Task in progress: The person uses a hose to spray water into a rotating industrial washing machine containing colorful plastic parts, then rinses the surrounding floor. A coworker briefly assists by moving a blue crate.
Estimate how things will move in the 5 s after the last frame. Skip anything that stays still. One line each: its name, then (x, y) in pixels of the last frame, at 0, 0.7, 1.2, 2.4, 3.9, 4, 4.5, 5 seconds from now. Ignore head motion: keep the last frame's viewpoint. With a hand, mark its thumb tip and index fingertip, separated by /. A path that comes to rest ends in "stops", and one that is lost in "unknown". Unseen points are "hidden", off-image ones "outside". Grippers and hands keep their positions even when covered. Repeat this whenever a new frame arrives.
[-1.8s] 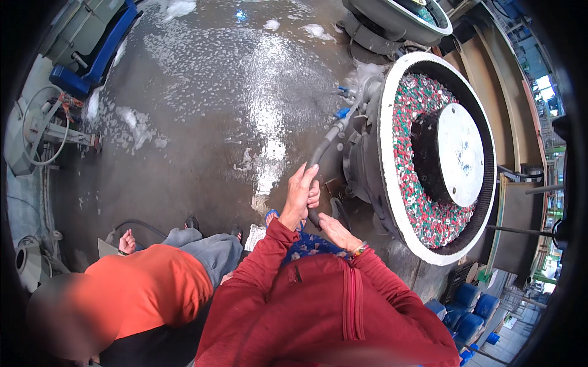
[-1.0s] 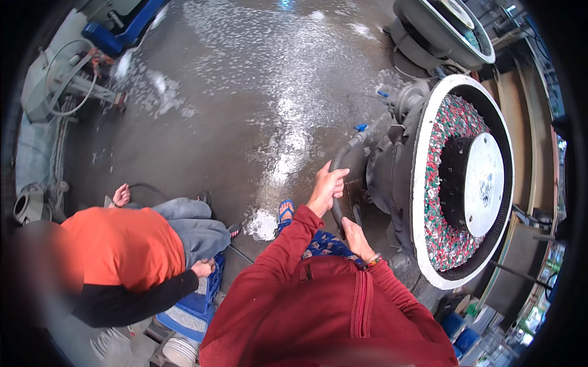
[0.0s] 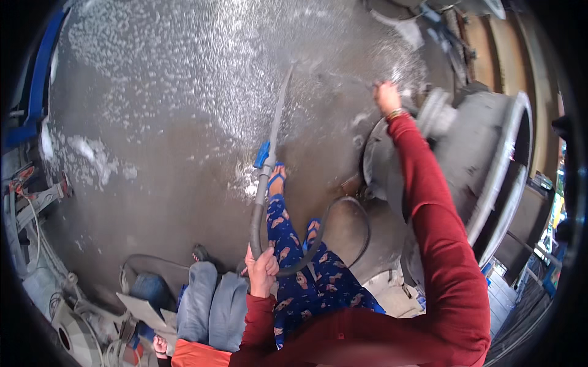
gray water hose with blue-handled nozzle: (256, 229) (264, 215) (290, 231) (347, 347) (389, 300) (390, 299) (382, 298) (374, 300)
small blue drain valve handle: (378, 86) (400, 91) (395, 96) hidden (414, 118) stops
left hand: (270, 251)/(264, 247) (279, 234)/(267, 220) (305, 253)/(293, 240) outside (437, 340)/(442, 331) (437, 339)/(445, 329) (424, 344)/(430, 329) (426, 346)/(434, 335)
right hand: (375, 90)/(376, 87) (393, 77)/(391, 71) (382, 87)/(384, 79) (306, 291)/(305, 284) (346, 291)/(350, 289) (347, 290)/(351, 288) (352, 286)/(355, 285) (346, 287)/(349, 288)

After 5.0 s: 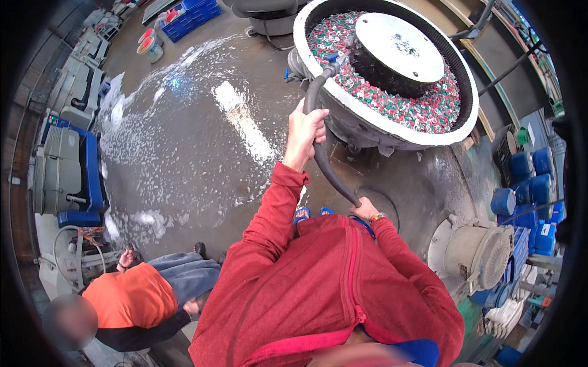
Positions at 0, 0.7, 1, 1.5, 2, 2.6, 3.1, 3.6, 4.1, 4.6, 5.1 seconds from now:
gray water hose with blue-handled nozzle: (322, 161) (314, 158) (314, 155) (324, 163) (364, 174) (359, 179) (338, 179) (341, 185) (331, 170) (342, 182) (361, 180)
left hand: (326, 112)/(319, 102) (322, 108)/(317, 97) (328, 107)/(322, 100) (341, 115)/(332, 109) (382, 133)/(362, 110) (378, 133)/(363, 116) (357, 135)/(346, 121) (355, 136)/(344, 122) (346, 125)/(334, 123) (360, 135)/(346, 131) (374, 141)/(360, 124)
right hand: (351, 210)/(356, 211) (331, 217)/(337, 220) (328, 210)/(333, 208) (343, 212)/(342, 207) (363, 219)/(360, 218) (363, 223)/(362, 221) (352, 218)/(350, 216) (354, 229)/(354, 226) (355, 216)/(354, 211) (364, 217)/(360, 211) (370, 215)/(368, 209)

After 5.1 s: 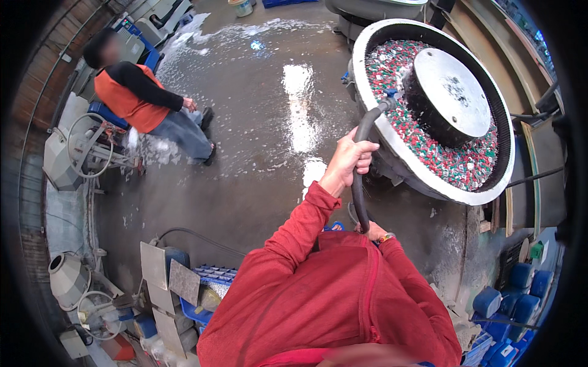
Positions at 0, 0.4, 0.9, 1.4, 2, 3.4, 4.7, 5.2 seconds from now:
gray water hose with blue-handled nozzle: (357, 191) (348, 176) (318, 171) (387, 221) (439, 252) (531, 206) (502, 118) (476, 90)
left hand: (375, 147)/(371, 128) (368, 125)/(359, 117) (357, 135)/(355, 131) (424, 200)/(417, 190) (472, 232)/(470, 217) (534, 212)/(529, 202) (509, 125)/(505, 123) (484, 98)/(479, 95)
right hand: (354, 233)/(356, 229) (351, 224)/(354, 221) (334, 228)/(339, 218) (342, 334)/(344, 332) (408, 316)/(408, 313) (505, 265)/(504, 261) (494, 157)/(490, 156) (502, 171)/(499, 172)

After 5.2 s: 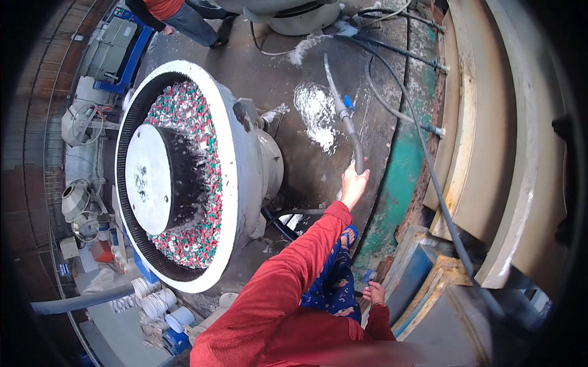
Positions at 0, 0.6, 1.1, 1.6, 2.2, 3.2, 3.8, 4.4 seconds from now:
gray water hose with blue-handled nozzle: (356, 150) (377, 108) (378, 88) (334, 83) (322, 111) (288, 65) (247, 54) (264, 71)
left hand: (366, 174)/(362, 161) (385, 130)/(382, 122) (383, 106)/(382, 96) (348, 92)/(340, 90) (342, 112)/(323, 114) (302, 76)/(289, 73) (261, 52)/(248, 56) (278, 68)/(269, 75)
right hand: (370, 285)/(369, 282) (411, 188)/(407, 185) (423, 169)/(419, 163) (434, 149)/(429, 145) (438, 136)/(431, 136) (423, 90)/(418, 91) (367, 56)/(363, 59) (336, 22)/(337, 25)

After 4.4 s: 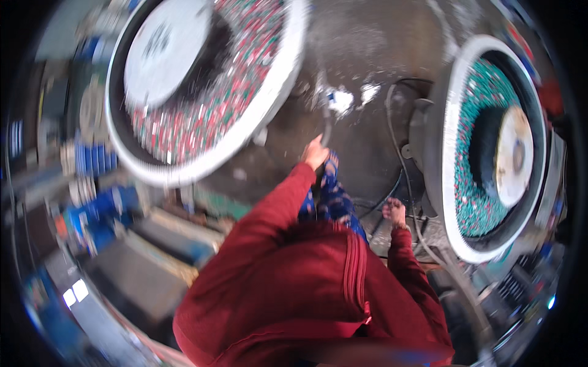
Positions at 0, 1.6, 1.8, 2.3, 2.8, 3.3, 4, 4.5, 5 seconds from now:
gray water hose with blue-handled nozzle: (326, 130) (178, 186) (165, 178) (135, 171) (116, 162) (104, 112) (115, 60) (131, 29) outside
left hand: (324, 150)/(322, 134) (171, 196)/(167, 190) (157, 189)/(155, 181) (131, 178)/(129, 175) (104, 142)/(104, 139) (98, 93)/(99, 91) (116, 31)/(117, 32) (136, 2)/outside outside
right hand: (389, 201)/(387, 200) (230, 213)/(220, 196) (203, 212)/(208, 198) (169, 198)/(175, 193) (128, 172)/(134, 170) (113, 128)/(119, 127) (133, 107)/(139, 104) (131, 81)/(135, 84) (147, 37)/(150, 42)

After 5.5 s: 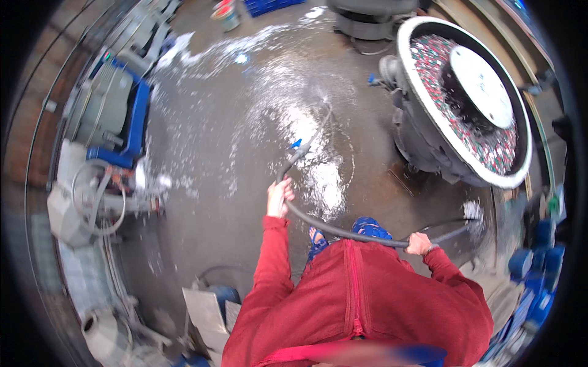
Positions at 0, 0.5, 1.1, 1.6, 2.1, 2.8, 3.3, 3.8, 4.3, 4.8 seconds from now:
gray water hose with blue-handled nozzle: (312, 222) (258, 217) (290, 163) (329, 70) (333, 45) (402, 46) (398, 72) (394, 65) (399, 64) (395, 60)
left hand: (288, 179)/(287, 176) (252, 163)/(255, 150) (340, 69)/(335, 68) outside outside/(389, 1) (397, 55)/(402, 52) (391, 77)/(396, 62) (384, 74)/(389, 60) (390, 71)/(396, 61) (383, 61)/(394, 57)
right hand: (406, 249)/(411, 245) (370, 237)/(372, 234) (363, 224)/(361, 217) (342, 193)/(351, 195) (292, 135)/(298, 139) (435, 80)/(445, 69) (405, 79)/(414, 61) (419, 106)/(429, 92) (397, 114)/(391, 103) (384, 112)/(382, 102)

